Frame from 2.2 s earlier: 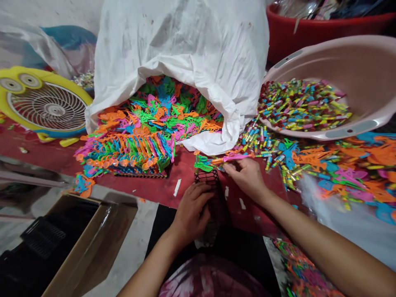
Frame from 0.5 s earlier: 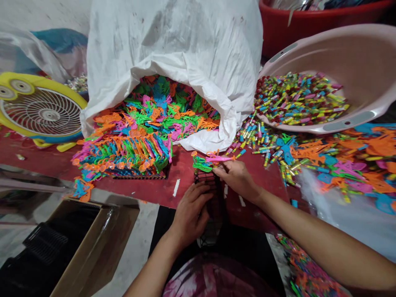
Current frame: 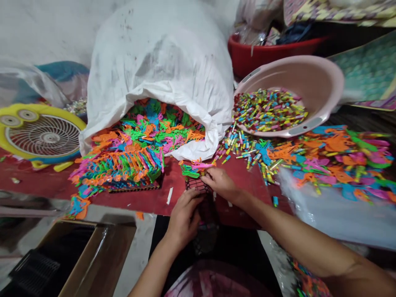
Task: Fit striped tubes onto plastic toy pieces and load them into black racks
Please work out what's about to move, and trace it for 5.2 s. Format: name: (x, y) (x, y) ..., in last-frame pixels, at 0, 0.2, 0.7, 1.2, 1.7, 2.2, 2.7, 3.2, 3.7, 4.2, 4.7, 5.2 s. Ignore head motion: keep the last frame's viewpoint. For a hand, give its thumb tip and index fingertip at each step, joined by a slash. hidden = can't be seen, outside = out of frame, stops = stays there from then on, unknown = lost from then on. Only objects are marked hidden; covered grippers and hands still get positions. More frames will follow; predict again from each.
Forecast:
black plastic grid rack: (199, 195) (200, 195) (200, 195) (200, 193) (200, 194) (199, 194) (199, 193) (214, 200) (190, 183) (191, 184) (193, 185) (206, 194)
orange and pink plastic toy with striped tube: (202, 166) (203, 164) (212, 155) (211, 162) (213, 160) (211, 160) (214, 155) (243, 156) (238, 157) stops
left hand: (195, 210)/(206, 199) (197, 209)/(207, 198) (197, 208)/(207, 198) (197, 208)/(207, 198) (199, 208)/(207, 198) (199, 209)/(206, 198) (199, 208)/(206, 197) (216, 206)/(214, 193) (216, 210)/(214, 192) (216, 212)/(214, 192) (211, 210)/(212, 192) (198, 211)/(210, 194)
right hand: (203, 176)/(208, 180) (203, 177)/(207, 180) (206, 167)/(212, 172) (206, 170)/(211, 177) (205, 170)/(209, 175) (203, 170)/(208, 175) (210, 164)/(216, 171) (247, 161)/(251, 159) (189, 184)/(188, 182) (188, 181)/(187, 185) (200, 181)/(196, 183) (239, 165)/(244, 167)

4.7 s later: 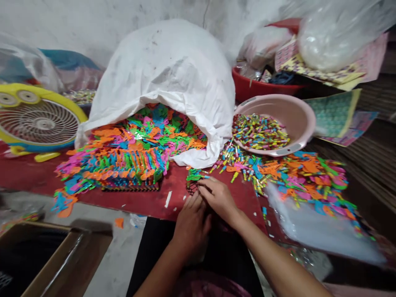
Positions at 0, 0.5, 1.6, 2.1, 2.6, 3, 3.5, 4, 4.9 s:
black plastic grid rack: (194, 189) (211, 198) (207, 201) (205, 201) (205, 202) (207, 202) (212, 207) (219, 215) (219, 215)
orange and pink plastic toy with striped tube: (236, 168) (235, 168) (226, 173) (216, 172) (216, 172) (225, 169) (212, 185) (216, 192) (224, 197)
left hand: (209, 215)/(212, 197) (197, 215)/(210, 199) (192, 208)/(205, 200) (192, 208)/(204, 200) (192, 209)/(204, 200) (193, 205)/(203, 198) (215, 198)/(213, 192) (217, 203)/(218, 205) (226, 215)/(220, 204)
right hand: (202, 186)/(198, 187) (234, 175)/(238, 178) (217, 181)/(220, 183) (209, 180)/(211, 181) (209, 181)/(210, 186) (217, 178)/(220, 182) (213, 197)/(213, 200) (232, 203)/(229, 198) (236, 206)/(233, 206)

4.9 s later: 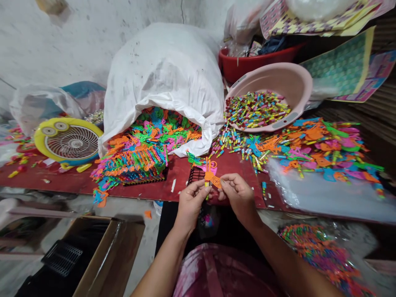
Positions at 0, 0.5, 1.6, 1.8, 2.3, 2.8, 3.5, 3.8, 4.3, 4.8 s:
orange and pink plastic toy with striped tube: (210, 174) (212, 177) (204, 176) (205, 176) (208, 178) (205, 179) (208, 175) (206, 173) (211, 175) (232, 199)
left hand: (212, 188)/(211, 182) (211, 190)/(220, 186) (205, 185)/(211, 198) (205, 185)/(211, 196) (211, 188)/(214, 204) (210, 187)/(213, 202) (210, 188)/(214, 192) (204, 186)/(213, 195) (204, 187)/(214, 190) (214, 203)/(223, 202)
right hand: (222, 180)/(221, 181) (221, 174)/(215, 162) (219, 175)/(213, 174) (218, 176)/(214, 175) (222, 168)/(222, 164) (220, 171)/(218, 171) (219, 177)/(218, 176) (213, 180)/(211, 185) (220, 181)/(214, 182) unknown

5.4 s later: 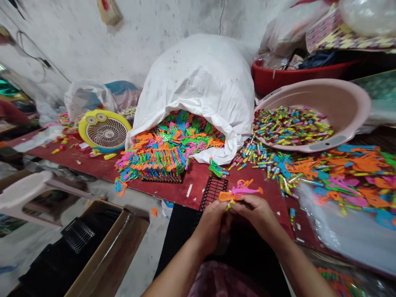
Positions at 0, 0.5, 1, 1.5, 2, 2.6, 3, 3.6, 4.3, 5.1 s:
black plastic grid rack: (211, 196) (214, 197) (219, 199) (221, 197) (221, 197) (221, 196) (221, 197) (221, 196) (221, 196) (225, 197)
orange and pink plastic toy with striped tube: (238, 193) (243, 170) (238, 170) (237, 170) (233, 165) (231, 164) (231, 165) (232, 164) (231, 167) (229, 161)
orange plastic toy with striped tube: hidden hidden hidden hidden hidden hidden hidden hidden (293, 168) (305, 167)
left hand: (228, 200)/(232, 214) (206, 192)/(207, 189) (212, 198)/(211, 191) (216, 198)/(213, 193) (216, 198)/(213, 193) (216, 198)/(213, 193) (216, 198)/(213, 193) (216, 198)/(213, 193) (216, 198)/(213, 194) (221, 194)/(215, 196)
right hand: (231, 203)/(231, 208) (237, 178)/(238, 184) (234, 178)/(234, 182) (233, 178)/(235, 182) (231, 173)/(233, 180) (228, 174)/(228, 177) (227, 175)/(227, 177) (231, 173)/(231, 177) (227, 176)/(233, 183) (299, 175)/(303, 184)

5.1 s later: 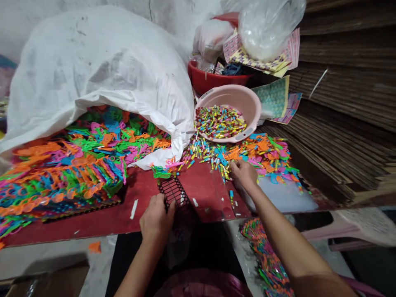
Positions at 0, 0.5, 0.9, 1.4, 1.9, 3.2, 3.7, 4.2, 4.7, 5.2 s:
black plastic grid rack: (177, 200) (181, 197) (175, 189) (174, 199) (178, 190) (181, 190) (180, 186) (178, 190) stops
orange plastic toy with striped tube: (234, 155) (224, 157) (157, 189) (151, 174) (158, 172) (164, 170) stops
blue and orange plastic toy with striped tube: (221, 153) (221, 153) (221, 153) (221, 153) (221, 153) (221, 153) (221, 153) (221, 156) (214, 158) (209, 163)
left hand: (172, 200)/(166, 203) (181, 203)/(182, 199) (170, 199)/(169, 204) (154, 186)/(154, 186) (156, 185)/(154, 183) (159, 182)/(158, 181) (160, 183)/(157, 180) (163, 185)/(152, 179) (202, 184)/(204, 178) (200, 175)/(198, 173)
right hand: (232, 162)/(235, 168) (224, 172)/(226, 177) (172, 198)/(172, 202) (176, 194)/(173, 196) (177, 194)/(173, 195) (178, 193)/(174, 195) (177, 195)/(171, 196) (225, 161)/(224, 160) (220, 164)/(217, 159) (212, 168)/(210, 167)

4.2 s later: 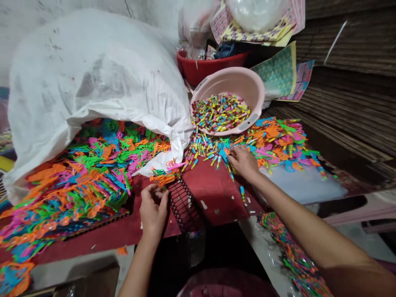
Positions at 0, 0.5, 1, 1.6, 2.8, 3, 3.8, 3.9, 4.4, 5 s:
black plastic grid rack: (184, 207) (184, 207) (184, 207) (165, 199) (157, 210) (156, 212) (150, 217) (151, 217) (155, 215) (166, 212)
blue and orange plastic toy with striped tube: (225, 151) (217, 155) (211, 162) (198, 167) (177, 178) (178, 177) (173, 181) stops
left hand: (167, 192)/(155, 187) (207, 186)/(209, 179) (205, 175)/(203, 173) (194, 195)/(192, 189) (191, 222)/(188, 209) stops
right hand: (230, 156)/(229, 155) (225, 160)/(222, 154) (216, 167)/(215, 165) (197, 177)/(198, 178) (185, 183)/(194, 189) (185, 183)/(196, 188) (184, 184)/(192, 188) (184, 184)/(190, 186) (185, 184)/(189, 183) (185, 184)/(187, 182)

